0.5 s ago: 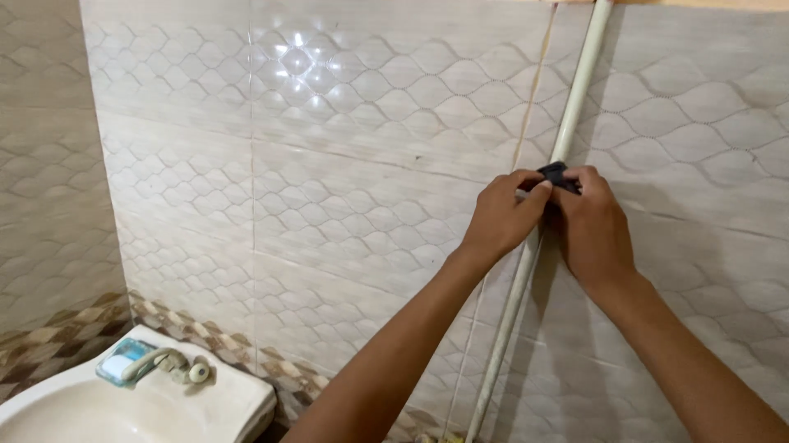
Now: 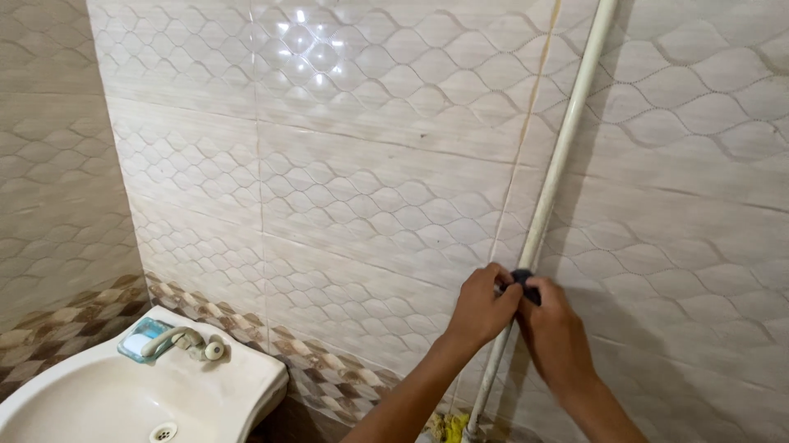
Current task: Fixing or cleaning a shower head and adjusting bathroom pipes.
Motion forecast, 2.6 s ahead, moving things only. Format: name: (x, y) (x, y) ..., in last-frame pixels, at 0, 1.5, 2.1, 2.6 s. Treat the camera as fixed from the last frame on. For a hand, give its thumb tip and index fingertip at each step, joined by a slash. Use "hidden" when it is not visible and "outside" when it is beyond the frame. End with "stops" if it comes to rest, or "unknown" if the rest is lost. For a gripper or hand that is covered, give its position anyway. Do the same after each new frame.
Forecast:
dark scrubbing pad: (524, 284) (469, 428) (463, 424) (450, 427)
left hand: (517, 286)/(508, 282) (469, 431)/(456, 415) (456, 428)/(461, 433) (442, 435)/(442, 440)
right hand: (517, 310)/(513, 294) outside outside outside

